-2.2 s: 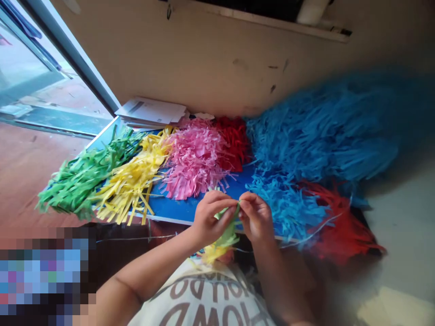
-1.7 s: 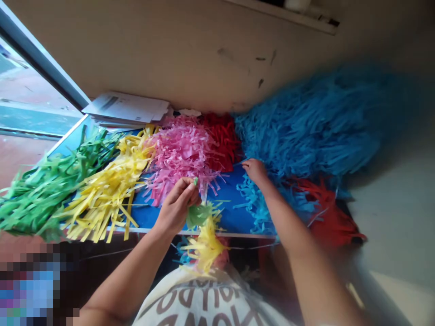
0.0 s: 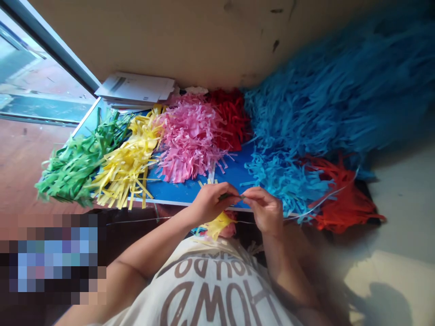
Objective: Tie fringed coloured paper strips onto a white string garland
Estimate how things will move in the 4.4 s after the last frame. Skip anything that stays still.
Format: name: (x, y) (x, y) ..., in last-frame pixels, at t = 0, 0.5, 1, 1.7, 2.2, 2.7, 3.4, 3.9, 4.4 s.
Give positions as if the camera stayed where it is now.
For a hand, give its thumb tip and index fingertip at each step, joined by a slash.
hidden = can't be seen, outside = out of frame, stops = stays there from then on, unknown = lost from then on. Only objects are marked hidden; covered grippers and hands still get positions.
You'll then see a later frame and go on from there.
green fringed paper strip: (208, 214) (206, 215) (211, 185) (232, 202) (222, 205) (221, 213) (221, 221) (217, 197) hidden
white string garland with tassels: (220, 225) (220, 225) (220, 225) (220, 225) (279, 218) (238, 199) (229, 222) (235, 221) (253, 225)
left hand: (241, 199)/(238, 198) (243, 205)/(241, 203) (242, 200)/(244, 202) (246, 199)/(247, 202) (233, 195)/(235, 194) (236, 190)/(229, 192) (237, 204)/(229, 199) (239, 217)/(242, 216) unknown
right hand: (243, 198)/(244, 197) (243, 202)/(244, 200) (250, 200)/(250, 195) (291, 183)/(291, 180) (391, 160)/(385, 171) (242, 203)/(232, 210) (236, 204)/(235, 212) unknown

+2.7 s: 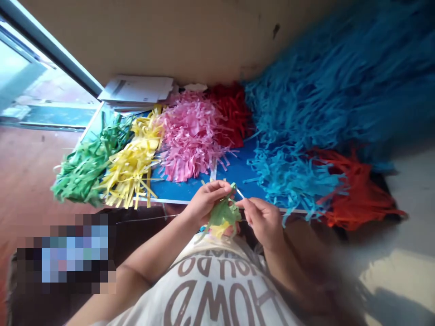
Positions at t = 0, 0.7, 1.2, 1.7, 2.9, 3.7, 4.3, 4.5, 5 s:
green fringed paper strip: (224, 211) (225, 219) (219, 194) hidden (210, 222) stops
orange fringed paper strip: hidden hidden hidden hidden outside (185, 167) (183, 155) (164, 146) (238, 174)
white string garland with tassels: (241, 197) (233, 221) (239, 219) (252, 223) (229, 219) stops
left hand: (236, 189)/(230, 190) (238, 203)/(230, 198) (242, 216)/(244, 214) unknown

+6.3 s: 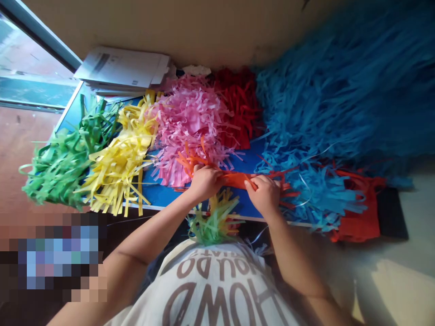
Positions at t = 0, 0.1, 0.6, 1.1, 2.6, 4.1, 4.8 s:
left hand: (225, 178)/(222, 181) (226, 178)/(223, 179) (223, 189)/(227, 187) (223, 178)/(219, 180) (230, 194)/(229, 189) (224, 187)/(226, 184) (224, 186)/(227, 185)
right hand: (247, 180)/(250, 186) (248, 181)/(250, 186) (247, 191)/(247, 191) (246, 177)/(250, 184) (245, 186)/(243, 189) (249, 189)/(249, 187) (252, 192)/(255, 194)

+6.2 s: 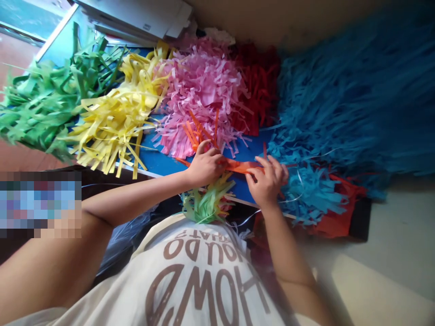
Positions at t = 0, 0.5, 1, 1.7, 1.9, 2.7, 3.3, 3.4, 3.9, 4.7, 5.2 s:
left hand: (225, 167)/(227, 167) (224, 165)/(224, 166) (223, 163)/(226, 165) (227, 161)/(222, 163) (227, 160)/(228, 160) (225, 161)/(225, 165) (226, 159)/(224, 159) (227, 159)/(229, 161) (233, 161)/(231, 163) (226, 158)/(222, 158) (233, 165)/(232, 164)
right hand: (250, 172)/(248, 173) (246, 172)/(244, 174) (247, 172)/(243, 171) (244, 168)/(249, 176) (250, 168)/(252, 168) (246, 169)/(246, 172) (248, 167)/(249, 169) (247, 168)/(244, 168) (242, 162)/(242, 164) (248, 166)/(249, 169) (244, 165)/(240, 167)

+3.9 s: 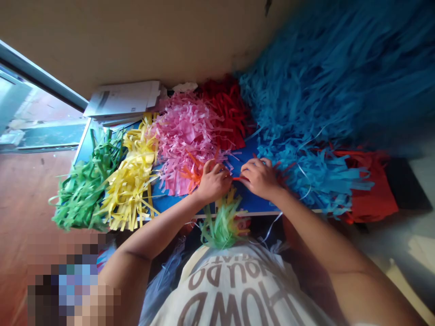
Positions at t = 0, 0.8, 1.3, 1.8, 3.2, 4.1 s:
orange fringed paper strip: (235, 178) (234, 180) (235, 180) (228, 186) (209, 203) (223, 210)
left hand: (231, 179)/(231, 181) (224, 178)/(222, 180) (233, 183)/(232, 182) (227, 183)/(231, 184) (204, 178)/(205, 181) (232, 193)/(234, 194)
right hand: (240, 177)/(241, 179) (248, 178)/(251, 180) (243, 178)/(242, 182) (236, 183)/(235, 184) (269, 140)/(266, 141) (235, 194)/(235, 188)

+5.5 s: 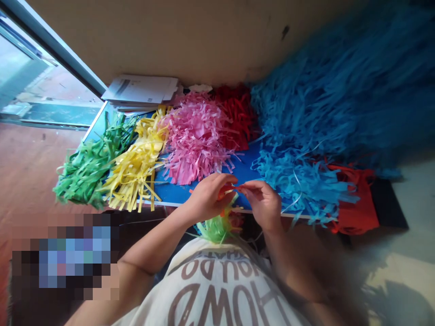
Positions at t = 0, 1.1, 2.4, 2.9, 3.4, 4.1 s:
orange fringed paper strip: (226, 197) (228, 204) (222, 212) (236, 205) (229, 216) (220, 230)
white string garland with tassels: (234, 223) (234, 223) (242, 193) (253, 202) (248, 212) (243, 225)
left hand: (236, 192)/(239, 185) (237, 190)/(239, 190) (238, 190)/(234, 184) (243, 203)/(241, 199) unknown
right hand: (242, 191)/(242, 187) (265, 182)/(265, 179) (245, 195)/(242, 204) (277, 198)/(270, 201) (431, 256)/(433, 253) (344, 165)/(345, 167)

